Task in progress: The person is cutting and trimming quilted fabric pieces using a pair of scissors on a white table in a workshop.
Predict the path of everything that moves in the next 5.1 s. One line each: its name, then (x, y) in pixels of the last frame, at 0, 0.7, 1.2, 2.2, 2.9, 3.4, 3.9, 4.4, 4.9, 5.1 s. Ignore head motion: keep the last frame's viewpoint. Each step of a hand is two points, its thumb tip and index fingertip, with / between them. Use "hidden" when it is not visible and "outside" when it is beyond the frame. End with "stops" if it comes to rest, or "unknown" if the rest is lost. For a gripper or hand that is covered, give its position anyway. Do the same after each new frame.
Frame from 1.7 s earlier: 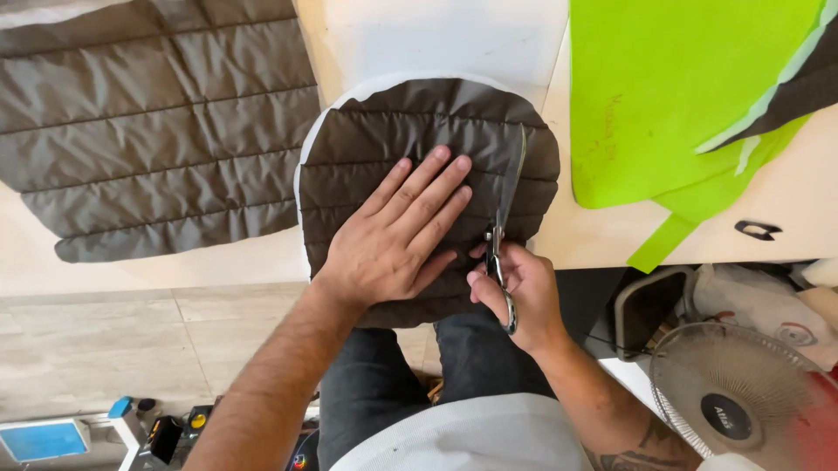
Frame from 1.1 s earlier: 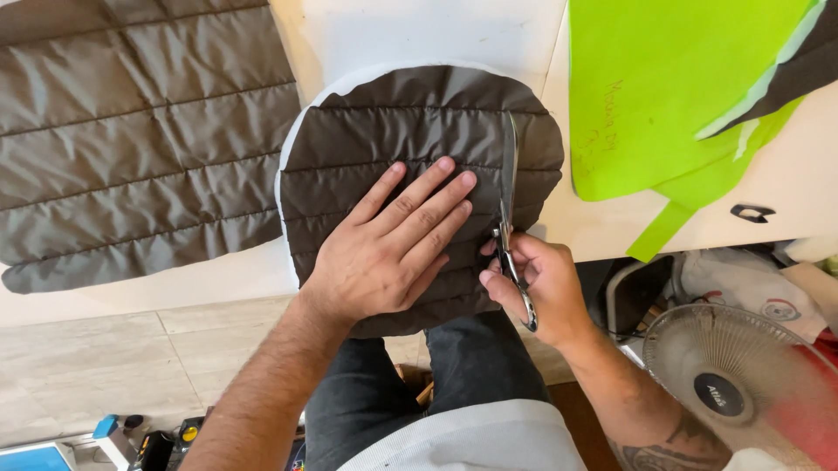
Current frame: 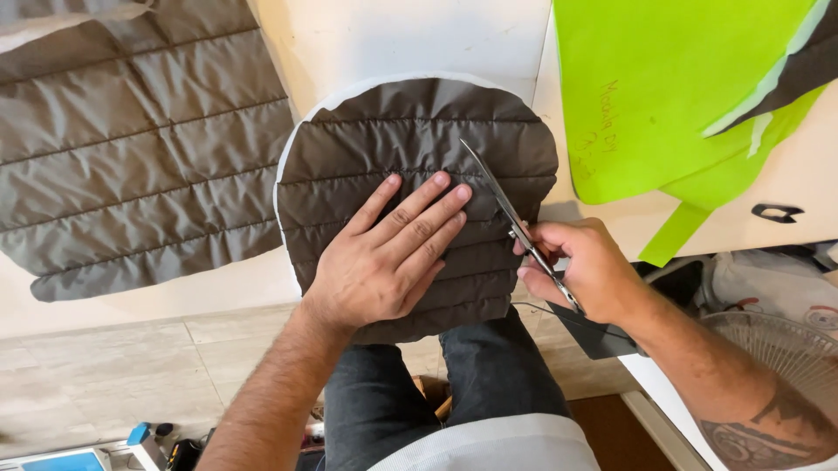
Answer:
large metal scissors: (519, 232) (520, 234) (508, 276) (490, 258) (488, 254) (525, 260) (505, 263) (499, 261) stops
rounded dark quilted fabric piece: (415, 204) (414, 203) (404, 200) (422, 224) (449, 225) (484, 225) (477, 234) (474, 234) stops
left hand: (443, 252)/(464, 211) (445, 249)/(464, 210) (436, 244)/(459, 204) (465, 177)/(456, 92) (479, 176)/(455, 145) (469, 183)/(443, 163) (474, 210)/(436, 188) (464, 211)/(425, 182) (464, 207)/(423, 178) (463, 206)/(423, 175)
right hand: (521, 273)/(517, 255) (521, 273)/(520, 259) (497, 324)/(490, 304) (478, 302)/(474, 285) (468, 299)/(467, 277) (521, 309)/(517, 289) (504, 318)/(513, 302) (491, 311)/(491, 289) (487, 306)/(488, 285) (487, 304)/(490, 285)

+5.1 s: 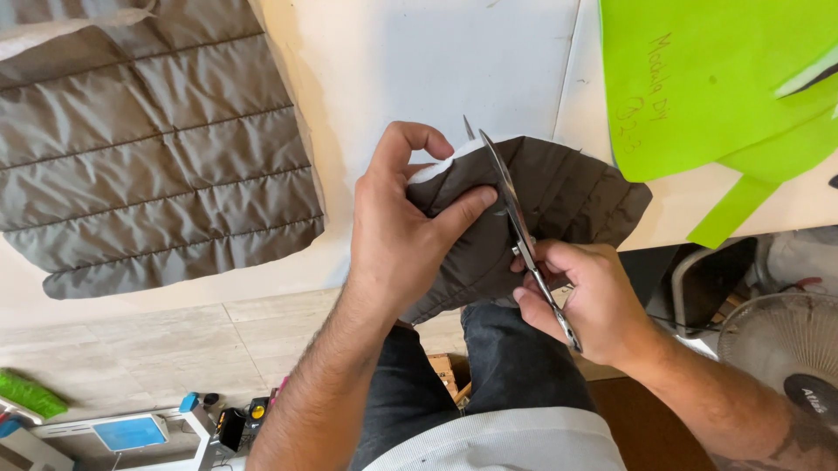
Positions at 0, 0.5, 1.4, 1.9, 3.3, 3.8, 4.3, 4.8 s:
large metal scissors: (524, 246) (523, 246) (527, 244) (547, 253) (615, 322) (635, 253) (603, 228) (592, 246)
rounded dark quilted fabric piece: (498, 220) (496, 219) (501, 221) (498, 210) (438, 141) (422, 147) (426, 138) (428, 140)
large grey-brown quilted fabric panel: (151, 133) (151, 133) (151, 133) (151, 133) (146, 102) (134, 106) stops
left hand: (487, 194)/(442, 161) (487, 191)/(440, 160) (492, 195)/(446, 164) (459, 203)/(447, 124) (484, 187)/(496, 160) (487, 217)/(490, 213) (477, 196)/(477, 213) (482, 200)/(481, 208)
right hand: (515, 296)/(518, 276) (517, 292)/(521, 275) (519, 289)/(519, 271) (539, 302)/(532, 279) (617, 364)/(600, 342) (588, 298)/(589, 243) (557, 275)/(566, 225) (549, 298)/(549, 247)

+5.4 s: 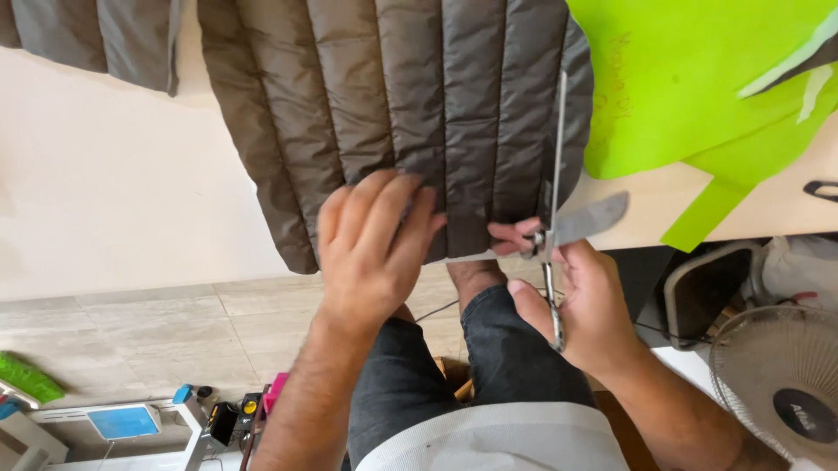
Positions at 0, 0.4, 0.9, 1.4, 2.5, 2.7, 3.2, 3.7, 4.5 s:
large metal scissors: (549, 239) (571, 280) (499, 299) (480, 280) (442, 251) (445, 251) (431, 235) (427, 236) (418, 224)
rounded dark quilted fabric piece: (399, 115) (452, 139) (449, 143) (443, 134) (432, 132) (430, 130) (424, 128) (406, 129) (409, 119)
left hand: (437, 214)/(427, 196) (378, 203)/(370, 185) (368, 216)/(340, 225) (378, 221)/(328, 212) (381, 226)/(328, 207) (381, 226)/(329, 207) (380, 229)/(328, 207) (339, 197)/(285, 177) (348, 205)/(292, 180)
right hand: (512, 281)/(516, 233) (566, 326)/(564, 310) (503, 344)/(509, 338) (480, 326)/(489, 320) (439, 294)/(444, 283) (443, 291)/(446, 282) (428, 283)/(430, 267) (425, 283)/(427, 270) (416, 266)/(415, 257)

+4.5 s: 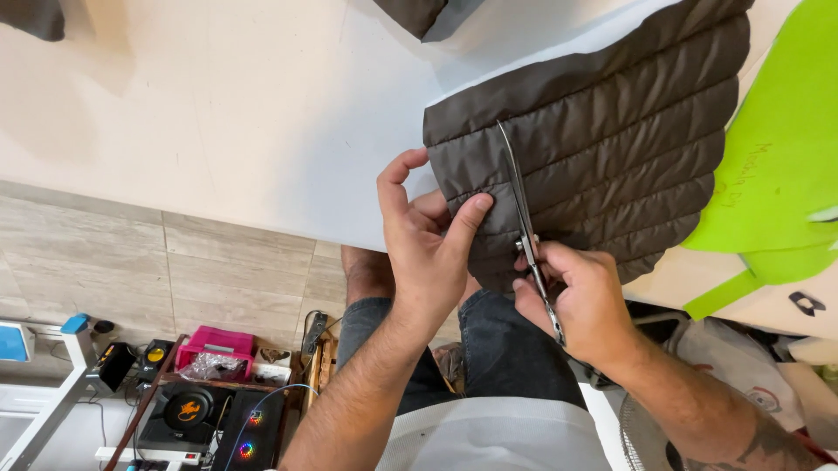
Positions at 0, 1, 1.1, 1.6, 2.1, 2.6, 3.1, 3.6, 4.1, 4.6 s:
large metal scissors: (528, 242) (515, 234) (514, 234) (518, 219) (522, 215) (512, 219) (514, 208) (528, 206) (539, 195) (552, 189)
rounded dark quilted fabric piece: (584, 150) (574, 148) (573, 148) (568, 149) (566, 136) (580, 140) (573, 133) (569, 134) (560, 135) (559, 137)
left hand: (480, 206)/(424, 162) (477, 169)/(408, 104) (478, 170)/(408, 105) (472, 170)/(406, 114) (467, 166)/(400, 113) (470, 155)/(402, 106) (467, 149)/(401, 99) (466, 149)/(401, 103) (458, 156)/(393, 124) (453, 165)/(387, 137)
right hand: (514, 281)/(515, 272) (505, 274)/(508, 263) (503, 276)/(507, 263) (508, 268)/(512, 249) (520, 263)/(521, 244) (498, 266)/(501, 254) (501, 257)/(503, 243) (520, 259)/(520, 238) (551, 248)/(547, 227) (581, 227)/(576, 213)

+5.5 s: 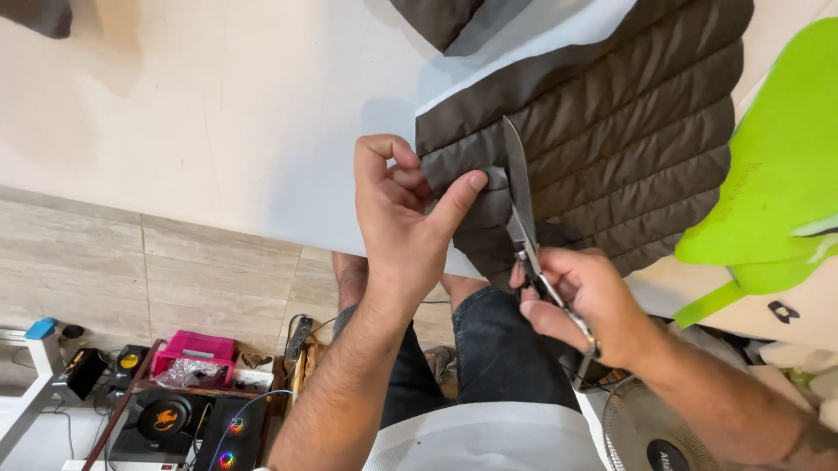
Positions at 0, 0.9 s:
large metal scissors: (526, 246) (502, 234)
right hand: (522, 304)/(517, 288) (477, 278)/(476, 263)

